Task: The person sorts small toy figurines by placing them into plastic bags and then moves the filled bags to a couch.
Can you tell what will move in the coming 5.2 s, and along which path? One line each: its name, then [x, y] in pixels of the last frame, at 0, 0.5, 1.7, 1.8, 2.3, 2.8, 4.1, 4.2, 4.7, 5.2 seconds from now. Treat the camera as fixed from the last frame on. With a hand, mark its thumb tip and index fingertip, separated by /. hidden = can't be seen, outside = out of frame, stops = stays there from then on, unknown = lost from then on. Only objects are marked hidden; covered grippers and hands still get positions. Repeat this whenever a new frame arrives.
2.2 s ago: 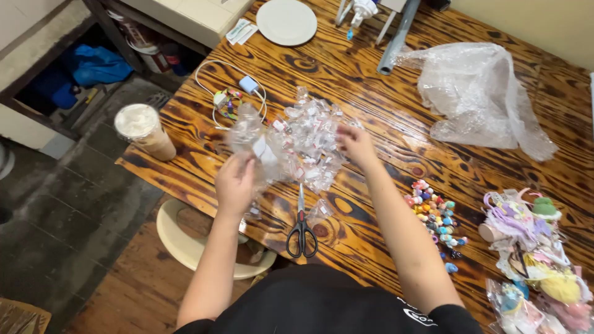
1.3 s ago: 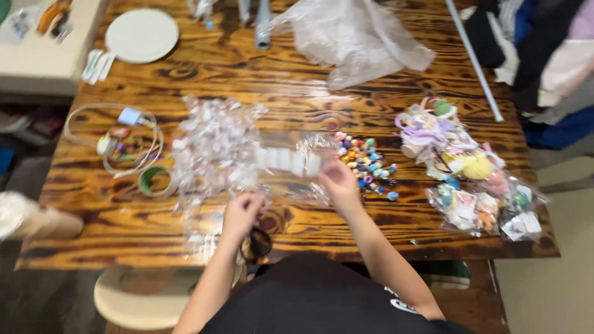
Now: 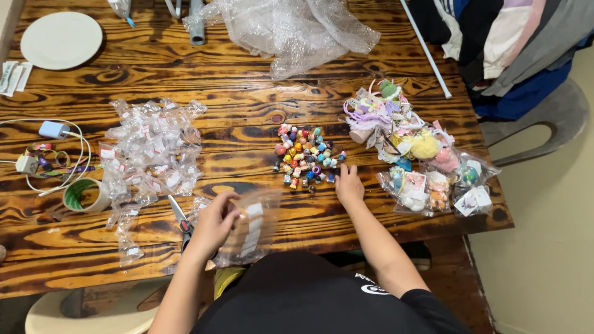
clear plastic bag with white labels: [249, 227] [242, 226] [278, 249] [283, 243] [308, 258] [312, 259] [299, 249] [292, 246] [297, 253] [269, 250]
blue hooded figurine: [341, 181] [340, 176] [327, 218] [330, 217] [344, 193] [344, 202] [332, 209] [331, 212] [343, 213] [357, 214]
shiny dark figurine: [330, 176] [336, 166] [319, 207] [316, 210] [295, 201] [298, 206] [315, 202] [315, 203] [335, 205] [355, 200]
left hand: [237, 213]/[237, 200] [224, 187]/[221, 183] [314, 230]/[301, 190] [324, 226]/[314, 193] [299, 222]/[292, 194] [306, 228]/[292, 204] [310, 219]/[306, 197] [307, 216]/[308, 198] [277, 230]/[291, 199] [253, 231]/[255, 232]
right hand: [336, 177]/[342, 167] [343, 164]/[333, 162] [334, 189]/[313, 197] [334, 187]/[315, 191] [355, 189]/[343, 183] [356, 191]/[340, 194] [344, 199]/[317, 187] [340, 203]/[315, 190] [352, 198]/[331, 194] [358, 196]/[345, 190]

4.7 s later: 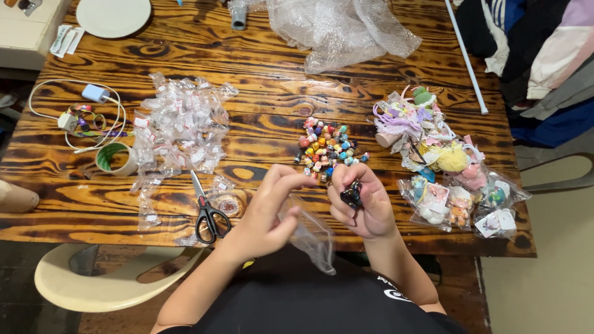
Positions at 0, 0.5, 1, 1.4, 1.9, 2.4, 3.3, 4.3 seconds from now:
clear plastic bag with white labels: [308, 234] [281, 229] [289, 183] [257, 176] [257, 188] [258, 190] [269, 191] [269, 197]
blue hooded figurine: [359, 205] [373, 208] [354, 220] [311, 207] [273, 195] [257, 196] [268, 195] hidden
shiny dark figurine: [352, 195] [373, 192] [340, 212] [301, 203] [265, 195] [249, 197] [259, 196] hidden
white and teal figurine: hidden hidden hidden hidden hidden [351, 152] [359, 177] [265, 211]
white and pink figurine: hidden hidden hidden hidden hidden [351, 161] [359, 197] [281, 206]
left hand: [291, 210]/[310, 179] [268, 208]/[270, 209] [263, 194]/[282, 155] [286, 215]/[301, 178] [229, 199]/[240, 161] [232, 202]/[241, 163] [244, 204]/[255, 164] [248, 207]/[258, 174]
right hand: [371, 188]/[350, 183] [377, 188]/[365, 180] [354, 202]/[335, 200] [263, 197]/[255, 188] [348, 150]/[354, 145] [356, 150]/[353, 153] [373, 170]/[350, 173] [317, 166]/[308, 155]

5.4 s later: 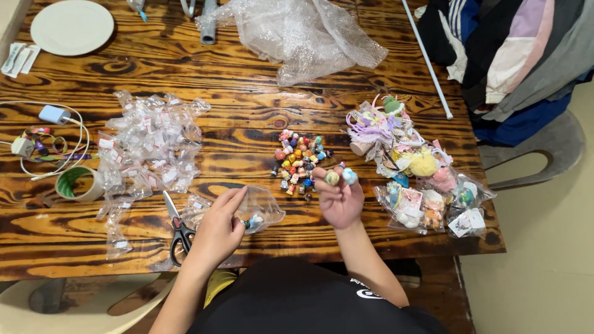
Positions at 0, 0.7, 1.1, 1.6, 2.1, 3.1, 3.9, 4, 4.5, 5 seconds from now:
clear plastic bag with white labels: [256, 210] [269, 210] [280, 208] [279, 212] [268, 216] [267, 207] [259, 210] [259, 210] [271, 207] [259, 209]
light blue figurine: [349, 175] [270, 205] [275, 214] [273, 220] hidden hidden hidden hidden hidden hidden
pale yellow-green figurine: [332, 177] [279, 189] [317, 181] [337, 206] [306, 208] [255, 212] [249, 218] [247, 219] [262, 213] [249, 216]
white figurine: hidden hidden hidden hidden hidden [329, 195] [261, 215] [258, 215] [274, 211] [259, 213]
blue and pink figurine: [341, 168] [341, 168] [341, 168] [341, 168] [341, 168] [341, 168] [337, 169] [327, 165] [316, 198] [240, 212]
left hand: [236, 220]/[245, 187] [249, 217]/[261, 181] [253, 220]/[266, 181] [251, 227]/[265, 186] [251, 224]/[264, 184] [243, 220]/[253, 181] [236, 226]/[244, 188] [237, 224]/[245, 187] [244, 222]/[256, 182] [235, 223]/[245, 186]
right hand: [355, 177]/[340, 173] [276, 215]/[276, 195] [332, 194]/[327, 175] [349, 199]/[340, 194] [276, 216]/[271, 208] [339, 192]/[323, 188] [330, 171]/[333, 161] [323, 171]/[326, 160] [308, 205]/[311, 184] [324, 171]/[323, 161]

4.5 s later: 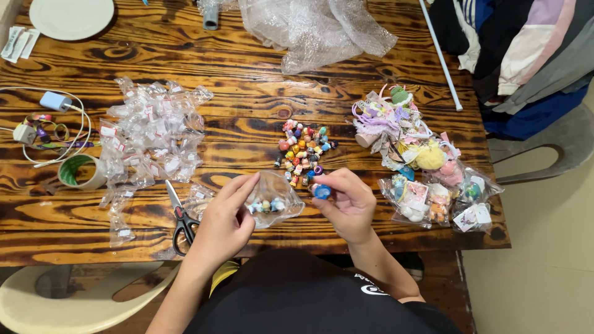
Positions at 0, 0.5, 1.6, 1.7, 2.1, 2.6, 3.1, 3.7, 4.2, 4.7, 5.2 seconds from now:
clear plastic bag with white labels: [274, 199] [262, 201] [281, 202] [281, 203] [285, 202] [287, 205] [272, 195] [257, 192] [240, 194] [238, 194] [230, 199]
pale yellow-green figurine: [265, 205] [251, 207] hidden hidden hidden hidden hidden hidden hidden hidden hidden
white figurine: [278, 203] [262, 205] hidden hidden hidden hidden hidden hidden hidden hidden hidden
blue and pink figurine: [321, 191] [243, 203] [268, 208] [268, 209] hidden hidden hidden hidden hidden hidden hidden
purple figurine: [318, 170] [318, 170] [296, 196] [295, 198] [282, 204] [266, 212] [252, 205] [246, 204] [226, 207] [223, 208] [220, 216]
brown figurine: hidden hidden hidden hidden hidden hidden hidden hidden [263, 210] [263, 210] [285, 202]
left hand: [247, 214]/[259, 173] [238, 215]/[248, 177] [261, 210]/[274, 174] [263, 211]/[276, 174] [258, 212]/[273, 175] [262, 212]/[275, 175] [247, 206]/[260, 169] [231, 205]/[238, 169] [216, 207]/[221, 171] [213, 209]/[217, 171] [203, 216]/[206, 178]
right hand: [312, 197]/[316, 177] [327, 163]/[327, 152] [292, 200]/[293, 184] [292, 201]/[292, 185] [322, 186]/[316, 180] [311, 187]/[307, 185] [310, 189]/[315, 182] [306, 178]/[305, 174] [325, 185]/[320, 177] [323, 184]/[315, 181] [272, 185]/[272, 185]

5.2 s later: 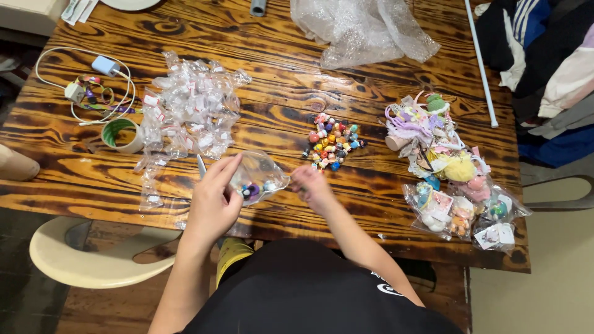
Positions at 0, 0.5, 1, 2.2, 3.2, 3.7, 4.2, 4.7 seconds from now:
clear plastic bag with white labels: [260, 178] [264, 178] [269, 181] [282, 185] [277, 181] [277, 176] [285, 164] [283, 171]
purple figurine: [251, 191] [249, 189] [254, 192] [264, 194] [263, 191] [262, 185] [272, 177] [271, 184]
brown figurine: [313, 188] [339, 182] [336, 179] [315, 177] hidden hidden hidden hidden
left hand: [233, 191]/[241, 155] [239, 189]/[247, 153] [243, 192]/[252, 156] [257, 194]/[269, 159] [251, 192]/[261, 157] [249, 185]/[261, 150] [259, 171]/[271, 139] [258, 178]/[271, 147]
right hand: [295, 174]/[296, 174] [357, 175]/[336, 175] [360, 173]/[344, 182] [316, 187]/[316, 171] [345, 154]/[343, 150] [331, 171]/[334, 163] [332, 165]/[334, 160] [326, 164]/[329, 162]

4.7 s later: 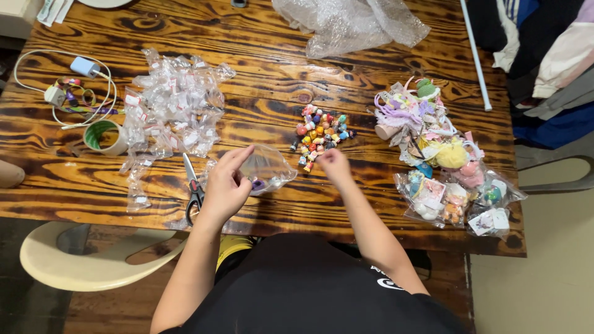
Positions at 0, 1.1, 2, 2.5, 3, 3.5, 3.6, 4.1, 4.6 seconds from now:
clear plastic bag with white labels: [267, 170] [252, 180] [243, 182] [248, 180] stops
small gray-headed figurine: [294, 146] [294, 146] [283, 151] hidden hidden hidden hidden hidden hidden
left hand: [243, 178]/[253, 146] [230, 186]/[244, 157] [221, 186]/[238, 159] [232, 182]/[249, 153] [237, 182]/[251, 154] [225, 184]/[236, 152] [225, 184]/[236, 152] [228, 184]/[239, 152] [230, 185]/[242, 154]
right hand: [317, 159]/[320, 157] [302, 157]/[307, 160] [268, 160]/[278, 153] [267, 180]/[263, 174] [245, 185]/[242, 180] [306, 152]/[302, 139] [306, 150]/[300, 140] [298, 141]/[300, 135] [318, 140]/[318, 142]

